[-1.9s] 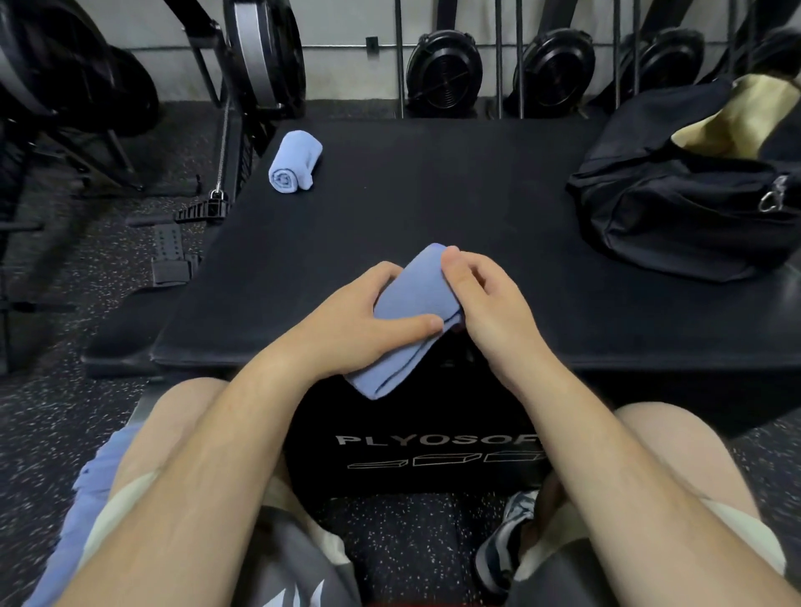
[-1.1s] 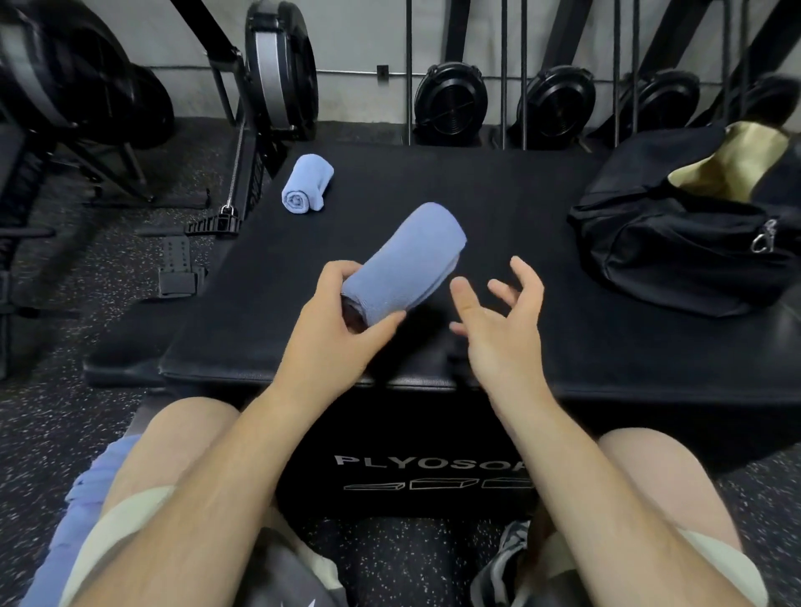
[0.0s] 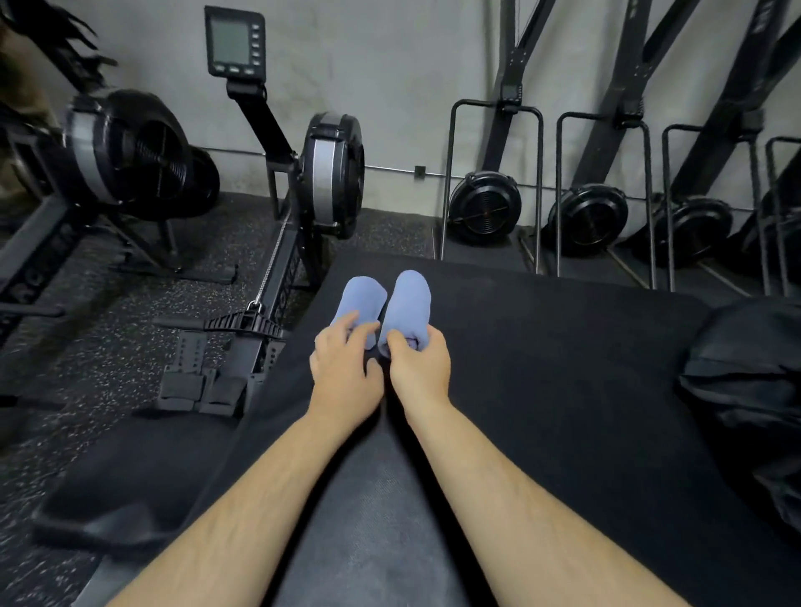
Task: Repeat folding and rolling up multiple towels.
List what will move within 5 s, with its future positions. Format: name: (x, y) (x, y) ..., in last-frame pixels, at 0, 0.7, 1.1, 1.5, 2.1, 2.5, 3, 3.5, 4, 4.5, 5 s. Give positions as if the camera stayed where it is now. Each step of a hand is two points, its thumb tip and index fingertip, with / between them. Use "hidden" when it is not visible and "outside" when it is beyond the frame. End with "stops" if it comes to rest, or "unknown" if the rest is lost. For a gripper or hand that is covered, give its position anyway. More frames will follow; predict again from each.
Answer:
blue microfiber towel: hidden hidden hidden hidden hidden outside outside outside outside outside (594, 544)
left hand: (368, 363)/(373, 324) (362, 328)/(344, 304) (356, 330)/(335, 307) (306, 362)/(319, 375) outside outside outside outside outside (169, 381)/(259, 380) (513, 295)/(521, 309)
right hand: (394, 341)/(401, 337) (384, 325)/(395, 341) (382, 326)/(427, 326) (343, 370)/(342, 388) outside outside outside outside outside (145, 367)/(149, 450) (658, 364)/(748, 429)

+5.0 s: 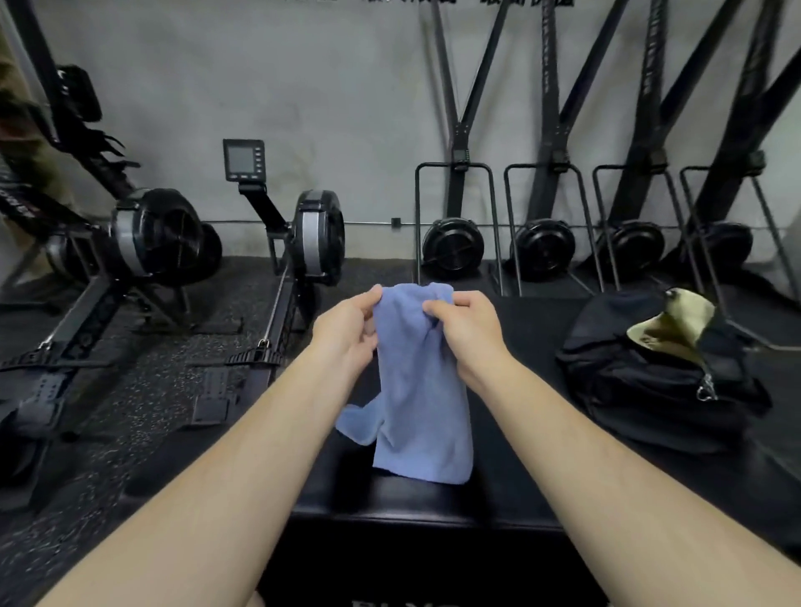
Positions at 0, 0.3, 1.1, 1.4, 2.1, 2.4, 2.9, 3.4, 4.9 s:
blue microfiber towel: (418, 382) (425, 386) (410, 357) (400, 360) (413, 327) (425, 313) (425, 310) (430, 287) (421, 405)
left hand: (382, 292)/(386, 297) (412, 309)/(411, 314) (379, 284)/(376, 278) (363, 287)/(363, 278) (325, 266)/(320, 246) (334, 227)/(333, 214) (342, 225)/(334, 197) (332, 189)/(323, 168) (347, 424)/(350, 428)
right hand: (430, 310)/(455, 326) (428, 293)/(435, 315) (440, 295)/(437, 293) (444, 301)/(449, 283) (509, 263)/(505, 242) (518, 234)/(517, 228) (528, 234)/(527, 205) (549, 206)/(543, 173) (503, 429)/(501, 429)

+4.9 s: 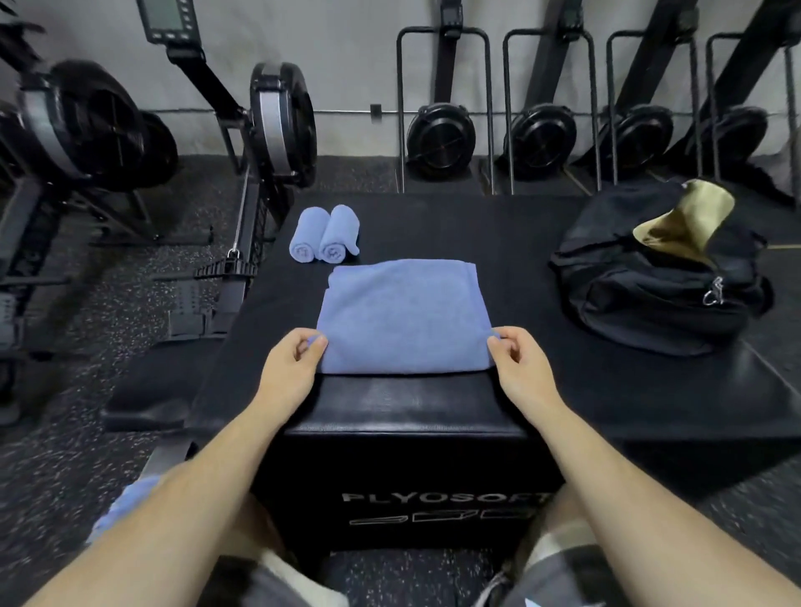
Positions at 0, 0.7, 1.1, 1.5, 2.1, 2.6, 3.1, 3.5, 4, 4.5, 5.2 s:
blue microfiber towel: (404, 318) (410, 353) (404, 358) (399, 365) (402, 365) (405, 364) (404, 360) (401, 362) (409, 367) (403, 369) (415, 336)
left hand: (323, 340)/(327, 344) (334, 326)/(341, 333) (353, 308)/(354, 297) (347, 287)/(348, 280) (342, 277)/(346, 276) (341, 280)/(346, 265) (344, 262)/(347, 264) (339, 267)/(340, 264) (335, 270)/(337, 267) (334, 271)/(337, 268) (328, 232)/(335, 236)
right hand: (492, 340)/(490, 339) (488, 328)/(490, 345) (440, 306)/(437, 315) (385, 299)/(387, 284) (383, 300)/(380, 289) (346, 274)/(346, 269) (354, 263)/(357, 270) (347, 267)/(354, 274) (439, 272)/(453, 284) (465, 274)/(467, 279) (499, 228)/(511, 215)

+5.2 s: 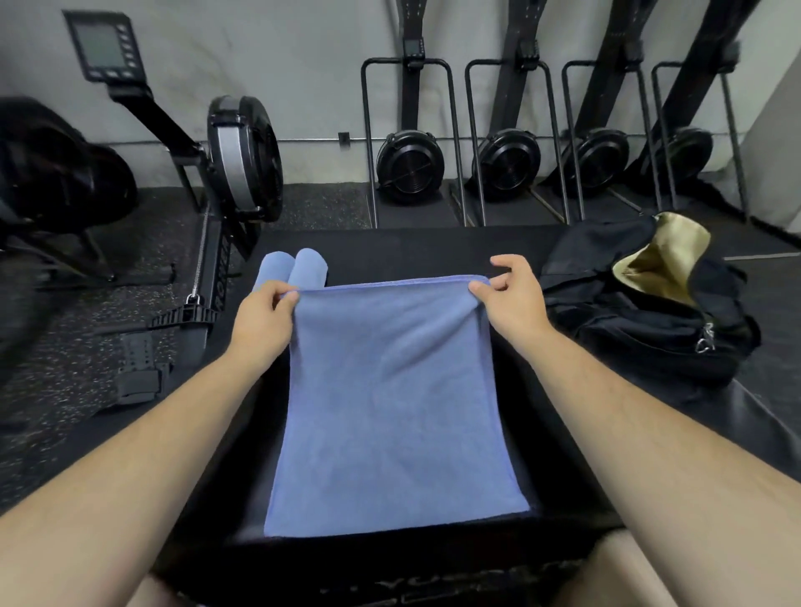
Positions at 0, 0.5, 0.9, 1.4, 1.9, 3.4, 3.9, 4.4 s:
blue microfiber towel: (393, 405) (383, 326) (392, 240) (390, 309) (387, 300) (391, 447) (383, 452) (382, 443)
left hand: (291, 294)/(299, 296) (219, 188)/(233, 196) (114, 55)/(145, 67) (216, 144)/(225, 149) (254, 270)/(264, 277) (318, 555)/(315, 546) (282, 536)/(291, 527) (291, 435)/(294, 426)
right hand: (477, 281)/(488, 267) (534, 194)/(534, 208) (608, 36)/(601, 64) (539, 129)/(533, 158) (511, 272)/(510, 281) (440, 533)/(441, 520) (301, 539)/(310, 525) (302, 522)/(318, 526)

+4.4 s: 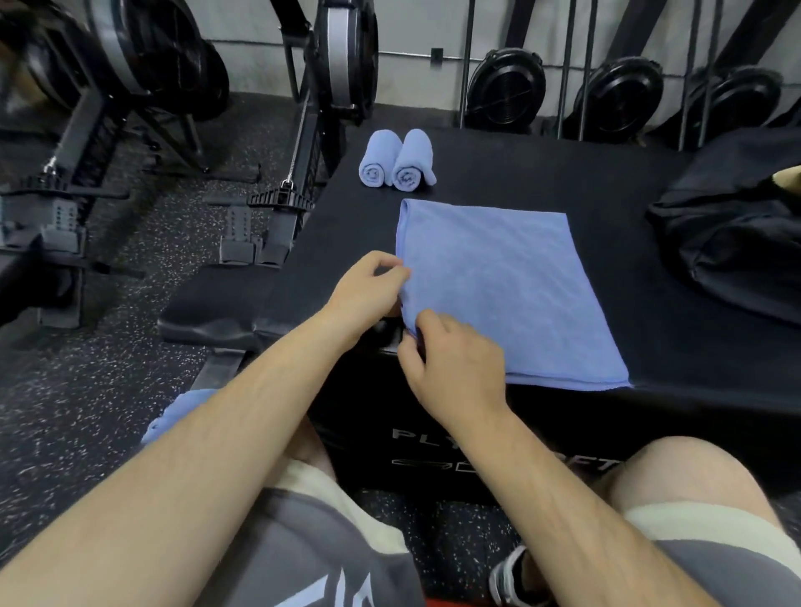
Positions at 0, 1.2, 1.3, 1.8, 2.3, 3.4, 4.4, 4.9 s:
blue microfiber towel: (497, 288) (462, 283) (466, 286) (484, 300) (479, 297) (479, 271) (488, 284) (486, 280)
left hand: (406, 271)/(407, 267) (417, 185)/(422, 177) (447, 189)/(454, 182) (501, 216)/(511, 216) (512, 242)/(498, 240) (494, 288)/(495, 264) (435, 352)/(443, 342) (422, 338)/(453, 331)
right hand: (414, 339)/(429, 346) (458, 314)/(481, 348) (486, 323)/(512, 357) (544, 357)/(555, 346) (523, 352)/(538, 352) (503, 316)/(509, 286) (526, 363)/(512, 349) (527, 349)/(513, 346)

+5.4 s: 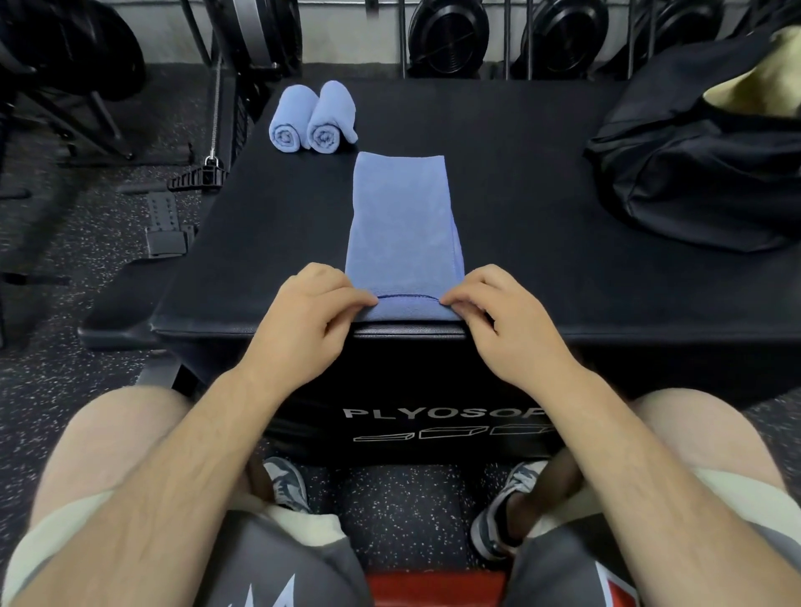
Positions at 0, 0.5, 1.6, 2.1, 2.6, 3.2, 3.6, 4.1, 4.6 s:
blue microfiber towel: (403, 240) (402, 238) (412, 244) (418, 250) (424, 261) (422, 256) (424, 285) (422, 268) (421, 244)
left hand: (353, 302)/(370, 302) (350, 305)/(368, 293) (356, 312)/(367, 285) (365, 275)/(373, 271) (373, 297)/(381, 283) (395, 280)/(394, 261) (388, 284)/(392, 295) (398, 270)/(389, 263) (405, 226)/(407, 237)
right hand: (460, 303)/(445, 303) (460, 303)/(444, 301) (461, 321)/(453, 296) (469, 281)/(459, 279) (471, 301)/(460, 295) (455, 292)/(453, 266) (468, 296)/(456, 291) (448, 281)/(444, 256) (426, 253)/(426, 224)

